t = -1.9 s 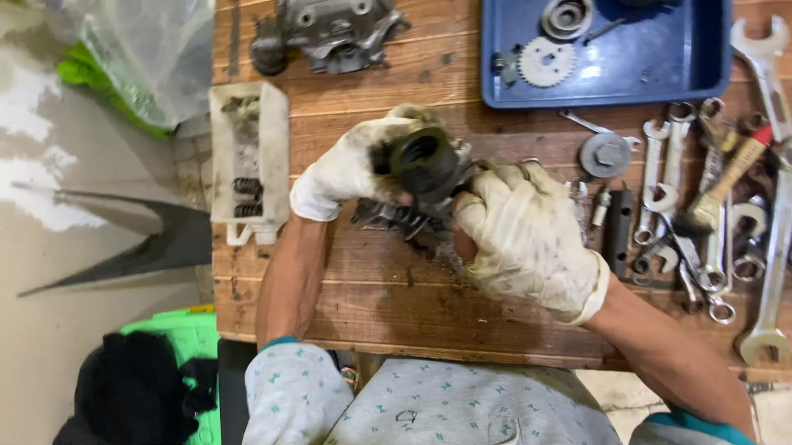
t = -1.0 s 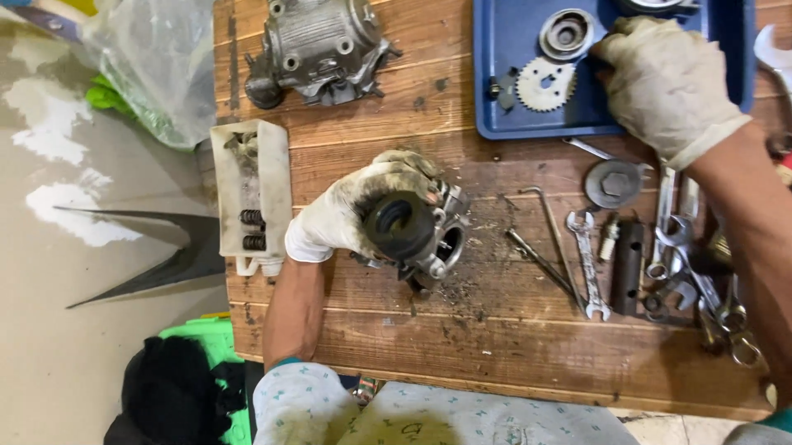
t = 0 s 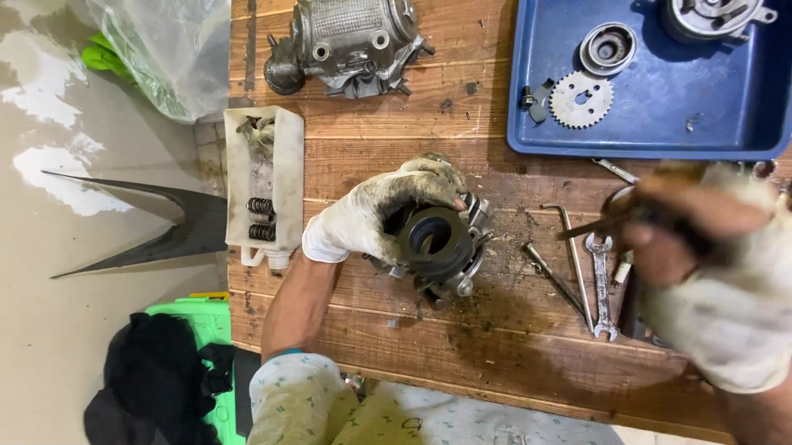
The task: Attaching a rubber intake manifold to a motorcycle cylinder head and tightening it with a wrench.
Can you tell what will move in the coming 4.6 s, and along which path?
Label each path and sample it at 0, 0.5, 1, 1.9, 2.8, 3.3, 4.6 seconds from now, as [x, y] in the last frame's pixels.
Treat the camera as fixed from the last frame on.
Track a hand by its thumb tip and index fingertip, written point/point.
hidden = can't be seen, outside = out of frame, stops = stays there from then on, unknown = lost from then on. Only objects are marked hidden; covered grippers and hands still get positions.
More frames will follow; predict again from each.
cylinder head with black rubber intake manifold: [436, 244] [422, 260] [417, 256] [419, 256] [438, 272] [451, 262] [481, 285]
thin dark metal hand tool: [619, 220] [524, 255] [496, 263] hidden hidden hidden hidden
left hand: [420, 263]/[456, 206] [416, 274]/[452, 208] [411, 270]/[446, 200] [418, 328]/[400, 232] [452, 333]/[436, 281] [463, 319]/[475, 298] [493, 356]/[527, 316]
right hand: [647, 214]/[643, 178] [548, 243]/[559, 251] [524, 268]/[525, 252] [497, 254]/[484, 242] [490, 370]/[484, 345] [545, 383]/[549, 358] [577, 369]/[575, 350]

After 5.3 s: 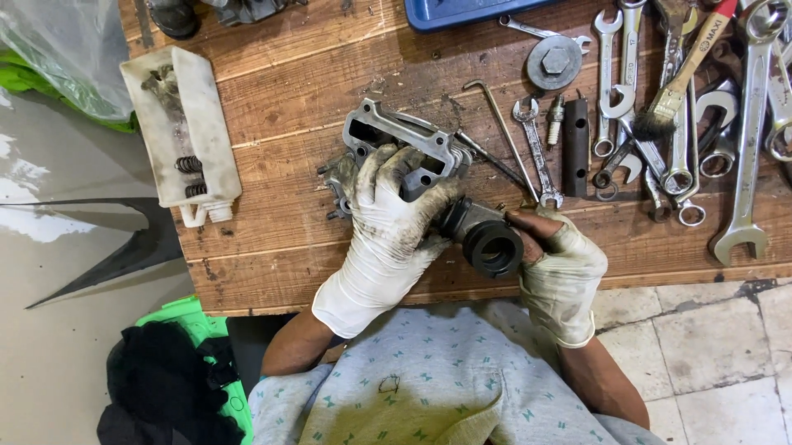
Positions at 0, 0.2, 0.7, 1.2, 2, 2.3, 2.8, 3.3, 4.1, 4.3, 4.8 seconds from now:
left hand: [452, 233]/[456, 179] [445, 238]/[450, 182] [442, 242]/[447, 186] [446, 245]/[452, 189] [440, 249]/[449, 193] [441, 245]/[452, 191] [441, 238]/[450, 194] stops
right hand: [514, 225]/[517, 212] [515, 223]/[520, 211] [513, 228]/[518, 217] [518, 231]/[514, 220] [510, 222]/[503, 228] [508, 219]/[505, 218] [512, 219]/[506, 228] [505, 220]/[501, 235] [504, 222]/[498, 236] [506, 229]/[501, 233] [504, 231]/[505, 229]

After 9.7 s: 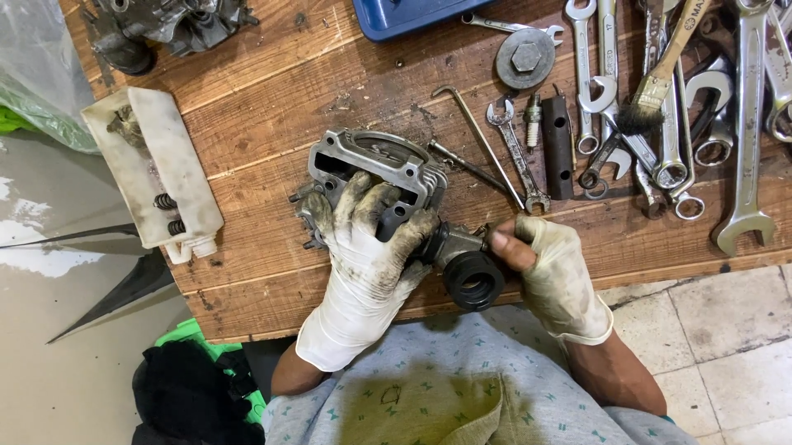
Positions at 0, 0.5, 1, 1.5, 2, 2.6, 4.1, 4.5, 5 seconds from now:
cylinder head with black rubber intake manifold: [380, 195] [380, 194] [384, 187] [377, 165] [358, 115] [339, 85] stops
left hand: [422, 256]/[431, 219] [421, 257]/[431, 216] [431, 245]/[436, 202] [426, 221]/[429, 178] [416, 141]/[407, 124] [386, 146]/[380, 82] [386, 155]/[387, 95] stops
right hand: [491, 238]/[490, 238] [485, 245]/[492, 249] [487, 213]/[487, 220] [480, 184]/[477, 196] [465, 142]/[467, 155] [445, 105]/[445, 117] [444, 113]/[455, 124] [452, 114]/[447, 133] [441, 119]/[449, 127]

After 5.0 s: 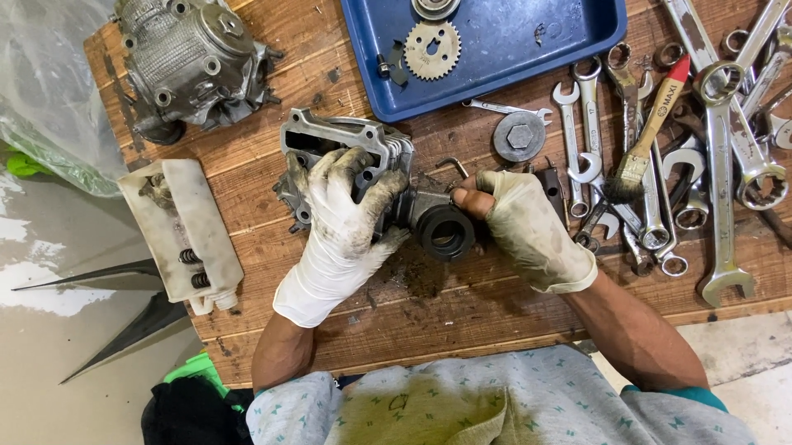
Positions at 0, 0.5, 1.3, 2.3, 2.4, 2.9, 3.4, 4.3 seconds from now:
right hand: [446, 198]/[453, 202] [449, 205]/[450, 203] [451, 197]/[458, 203] [447, 198]/[455, 200] [445, 200]/[455, 199] [451, 197]/[456, 203] [455, 195]/[451, 208] [466, 187]/[449, 205]

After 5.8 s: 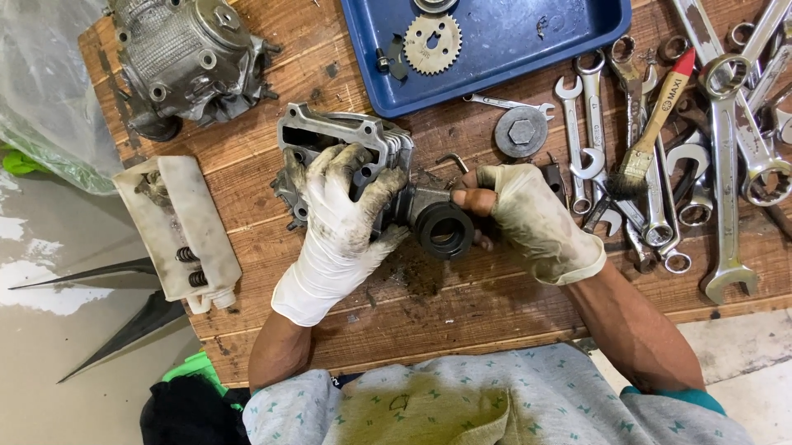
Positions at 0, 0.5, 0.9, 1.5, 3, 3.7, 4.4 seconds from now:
right hand: [446, 198]/[454, 202] [448, 197]/[456, 198] [454, 190]/[452, 199] [456, 197]/[461, 194] [451, 210]/[453, 216] [460, 209]/[461, 197] [449, 216]/[455, 201]

